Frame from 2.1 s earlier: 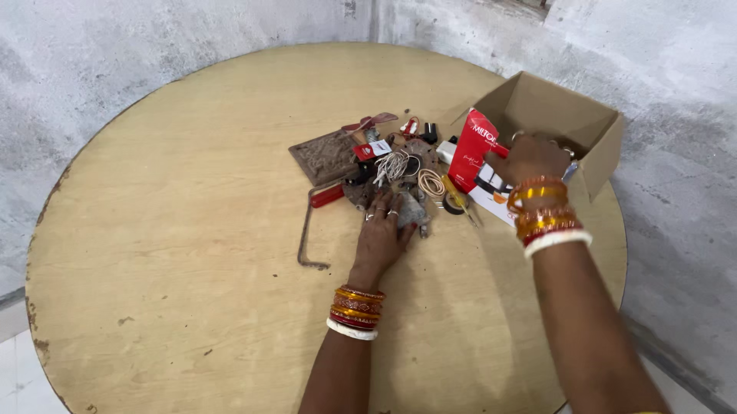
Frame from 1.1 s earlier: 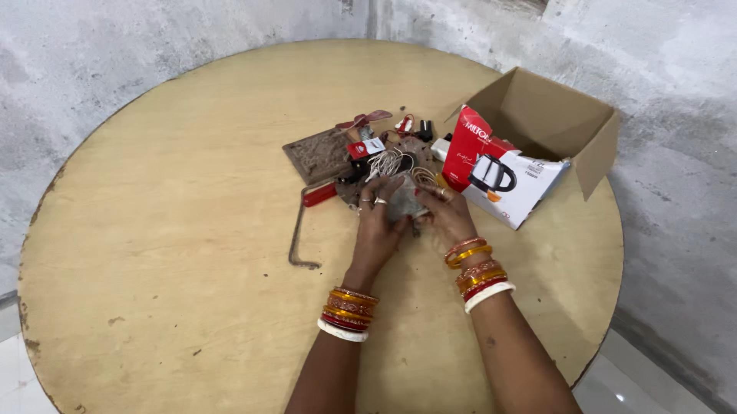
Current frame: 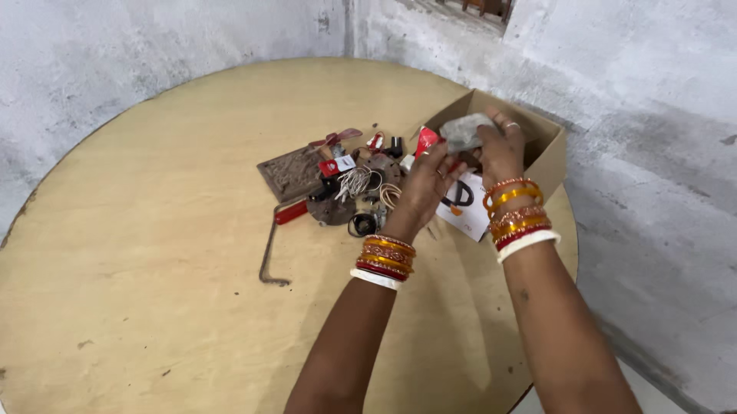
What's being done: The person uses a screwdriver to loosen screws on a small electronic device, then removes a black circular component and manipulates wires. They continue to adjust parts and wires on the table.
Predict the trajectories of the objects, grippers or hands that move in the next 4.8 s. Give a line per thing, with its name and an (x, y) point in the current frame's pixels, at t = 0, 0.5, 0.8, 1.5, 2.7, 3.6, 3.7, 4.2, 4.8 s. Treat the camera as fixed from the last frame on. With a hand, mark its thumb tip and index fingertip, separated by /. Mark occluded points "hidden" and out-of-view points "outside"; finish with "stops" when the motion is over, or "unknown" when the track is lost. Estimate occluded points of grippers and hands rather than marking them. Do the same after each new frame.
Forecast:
left hand: (442, 145)/(455, 141) (433, 156)/(444, 146) (423, 175)/(431, 160) (355, 206)/(356, 189) (330, 210)/(326, 198) (332, 212)/(321, 197) (329, 212)/(314, 196) (327, 203)/(327, 196) (336, 212)/(329, 217)
right hand: (481, 127)/(485, 112) (466, 138)/(468, 145) (465, 156)/(465, 153) (408, 151)/(401, 146) (360, 213)/(354, 203) (348, 215)/(348, 202) (345, 220)/(346, 206) (347, 216)/(346, 205) (353, 228)/(343, 205)

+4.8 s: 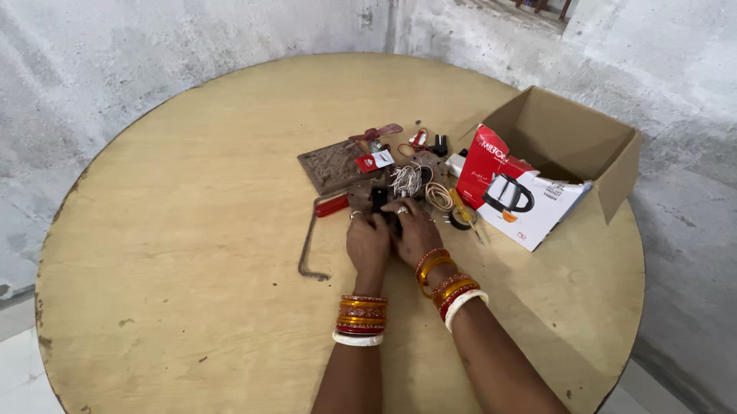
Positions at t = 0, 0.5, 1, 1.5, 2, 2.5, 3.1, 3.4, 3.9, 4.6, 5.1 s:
small black electrical device: (379, 198) (384, 201) (391, 207) (401, 203) (435, 182) (559, 147) hidden hidden hidden hidden hidden
rusty metal cutting disc: (363, 194) (363, 194) (363, 194) (363, 194) (363, 194) (363, 194) (363, 194) (363, 194) (369, 199) (373, 198) (392, 193)
left hand: (377, 214)/(369, 219) (374, 207)/(371, 211) (381, 209)/(374, 200) (381, 206)/(381, 198) (417, 210)/(414, 186) (419, 219)/(418, 197) (418, 221)/(418, 200) (409, 212)/(414, 194) (368, 207)/(354, 192) (364, 208)/(361, 197) (371, 207)/(370, 188)
right hand: (395, 233)/(386, 209) (387, 225)/(390, 203) (391, 221)/(393, 198) (399, 208)/(402, 192) (440, 185)/(439, 170) (561, 156)/(571, 141) (481, 171)/(473, 163) (437, 208)/(429, 199) (417, 208)/(409, 201) (410, 212)/(403, 205) (422, 197)/(420, 182)

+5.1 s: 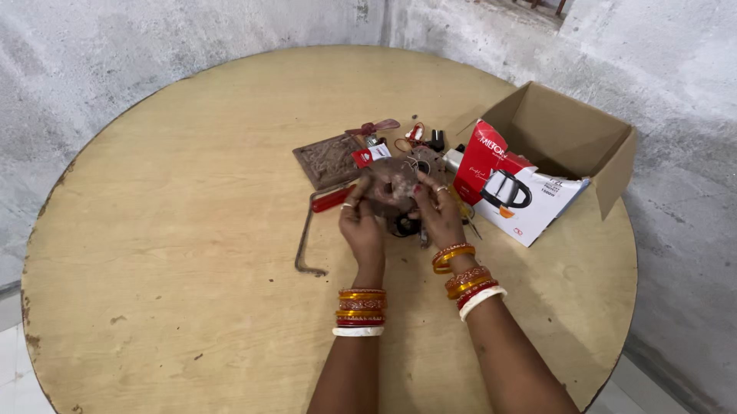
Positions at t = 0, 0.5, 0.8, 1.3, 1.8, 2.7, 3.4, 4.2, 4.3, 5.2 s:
rusty metal cutting disc: (390, 186) (413, 185) (445, 157) (527, 133) hidden hidden hidden hidden hidden hidden
left hand: (367, 201)/(367, 182) (383, 198)/(371, 179) (390, 198)/(388, 187) (385, 199)/(386, 189) (386, 199)/(387, 190) (377, 199)/(379, 190) (383, 206)/(384, 195) (379, 214)/(383, 204) (383, 212)/(384, 201) (396, 199)/(383, 176)
right hand: (418, 192)/(416, 176) (439, 187)/(437, 176) (471, 163)/(476, 150) (545, 148)/(550, 133) (531, 151)/(551, 134) (472, 152)/(460, 150) (413, 211)/(407, 211) (404, 208)/(402, 184) (406, 205)/(404, 183) (445, 181)/(431, 174)

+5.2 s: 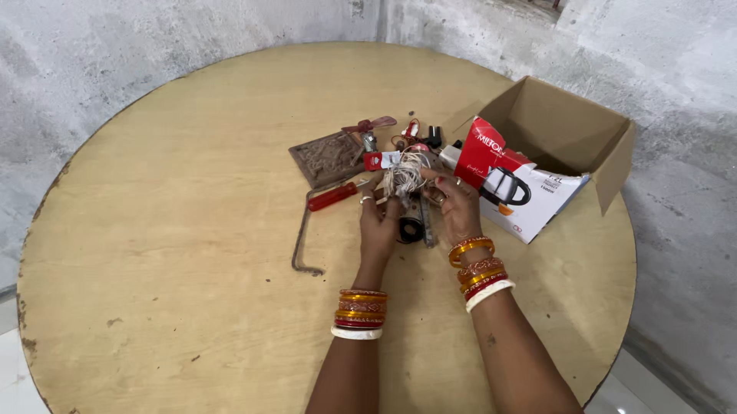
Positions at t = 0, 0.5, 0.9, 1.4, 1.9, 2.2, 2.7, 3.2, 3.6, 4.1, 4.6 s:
white wire bundle with plug: (407, 175) (409, 180) (408, 186) (410, 187) (410, 192) (410, 197) (419, 209) (406, 207) (403, 210) (375, 174) (377, 180)
left hand: (394, 198)/(381, 174) (397, 199)/(381, 172) (389, 192)/(382, 175) (378, 192)/(372, 177) (376, 193)/(376, 183) (386, 192)/(391, 183) (395, 194)/(404, 193) (367, 185)/(372, 186) (382, 191)/(385, 189) (364, 188)/(365, 180) (387, 196)/(394, 197)
right hand: (443, 180)/(429, 172) (423, 186)/(426, 161) (404, 203)/(404, 176) (412, 205)/(404, 201) (397, 254)/(409, 242) (417, 228)/(413, 215) (432, 182)/(420, 181) (397, 218)/(394, 201) (405, 202)/(407, 192) (410, 188)/(405, 167) (454, 194)/(453, 189)

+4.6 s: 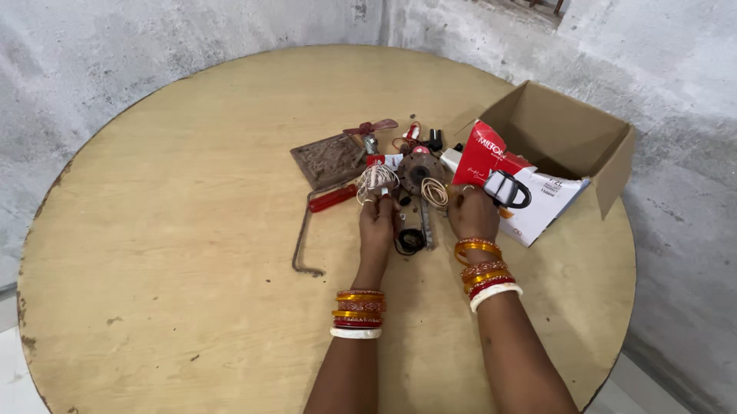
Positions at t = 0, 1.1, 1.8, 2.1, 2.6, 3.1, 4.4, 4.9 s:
yellow screwdriver: (461, 195) (452, 170) (414, 192) (421, 191) (421, 201) (430, 202) (444, 177) (445, 177)
left hand: (388, 196)/(394, 197) (379, 189)/(400, 183) (396, 199)/(402, 199) (399, 201)/(407, 199) (404, 202)/(409, 200) (411, 210)/(410, 194) (399, 203)/(401, 194) (398, 203)/(398, 194)
right hand: (454, 194)/(453, 190) (461, 163)/(464, 150) (402, 198)/(400, 188) (409, 196)/(405, 191) (415, 205)/(414, 210) (420, 208)/(424, 220) (449, 172)/(443, 168) (452, 168)/(447, 167)

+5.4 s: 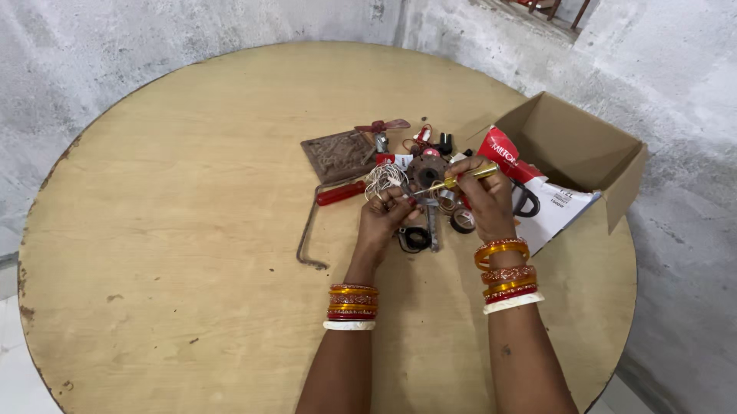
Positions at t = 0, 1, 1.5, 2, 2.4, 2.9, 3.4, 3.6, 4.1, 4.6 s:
right hand: (461, 174)/(455, 172) (461, 177)/(460, 152) (462, 178)/(458, 166) (462, 177)/(469, 148) (460, 181)/(466, 153) (469, 169)/(477, 143) (462, 176)/(466, 160) (462, 178)/(465, 166) (464, 175)/(461, 162) (463, 180)/(467, 152)

